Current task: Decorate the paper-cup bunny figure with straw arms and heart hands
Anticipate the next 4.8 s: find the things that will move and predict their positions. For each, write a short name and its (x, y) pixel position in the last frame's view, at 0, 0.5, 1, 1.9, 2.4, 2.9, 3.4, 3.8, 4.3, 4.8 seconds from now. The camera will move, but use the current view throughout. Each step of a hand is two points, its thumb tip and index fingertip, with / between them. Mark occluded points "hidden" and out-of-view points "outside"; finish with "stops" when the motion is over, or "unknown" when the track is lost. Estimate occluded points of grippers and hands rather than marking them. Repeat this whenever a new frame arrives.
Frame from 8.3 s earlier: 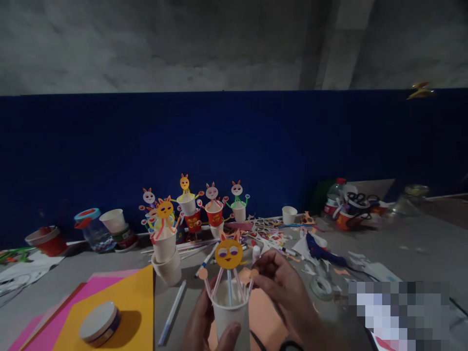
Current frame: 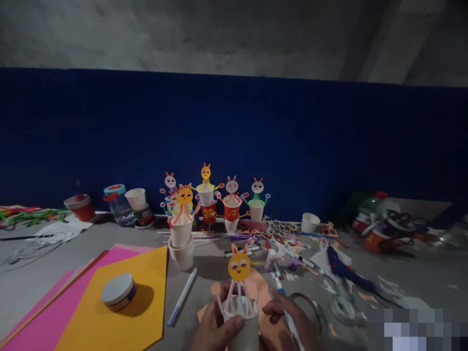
white marker with blue band: (289, 317) (314, 322) (304, 310) (302, 312) (303, 312) (304, 314) (307, 313) (309, 317) (305, 315) (304, 316)
left hand: (241, 318)/(243, 294) (231, 332)/(240, 293) (226, 328)/(232, 292) (229, 330)/(234, 292) (228, 330)/(233, 291) (228, 330)/(232, 292) (229, 330)/(233, 292) stops
right hand: (265, 319)/(264, 295) (283, 302)/(277, 304) (277, 297)/(270, 304) (276, 297)/(268, 302) (277, 295)/(269, 303) (279, 297)/(270, 304) (280, 296)/(272, 303) (282, 300)/(275, 307) (280, 298)/(272, 305) (277, 301)/(270, 308)

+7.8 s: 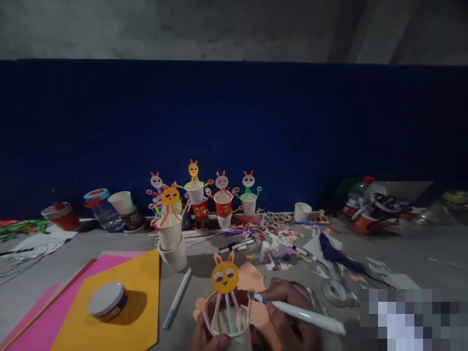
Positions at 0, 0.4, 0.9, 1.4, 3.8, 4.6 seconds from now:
paper-cup bunny with yellow face and straw arms: hidden (228, 315) (229, 315) (229, 316) (239, 314) (236, 312)
white marker with blue band: (300, 313) (298, 313) (298, 312) (301, 313) (260, 312) (251, 331)
right hand: (272, 299)/(265, 306) (273, 299)/(265, 308) (273, 298)/(265, 306) (275, 300)/(267, 307) (252, 325)/(237, 307) (234, 317)/(229, 326)

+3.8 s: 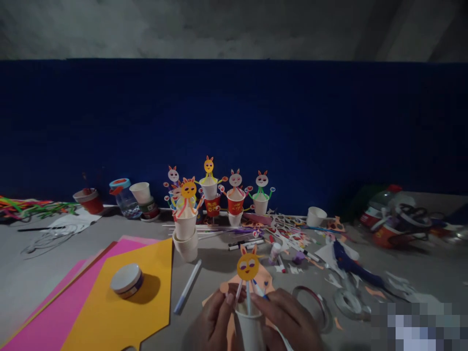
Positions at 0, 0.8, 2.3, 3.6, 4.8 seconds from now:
white marker with blue band: (272, 308) (262, 324) (266, 323) (262, 325) (265, 322)
left hand: (235, 303)/(233, 304) (236, 301)/(248, 305) (235, 302)/(248, 300) stops
right hand: (263, 319)/(249, 300) (246, 309)/(241, 316) (251, 304)/(246, 314) (246, 309)/(241, 315) (251, 304)/(248, 313)

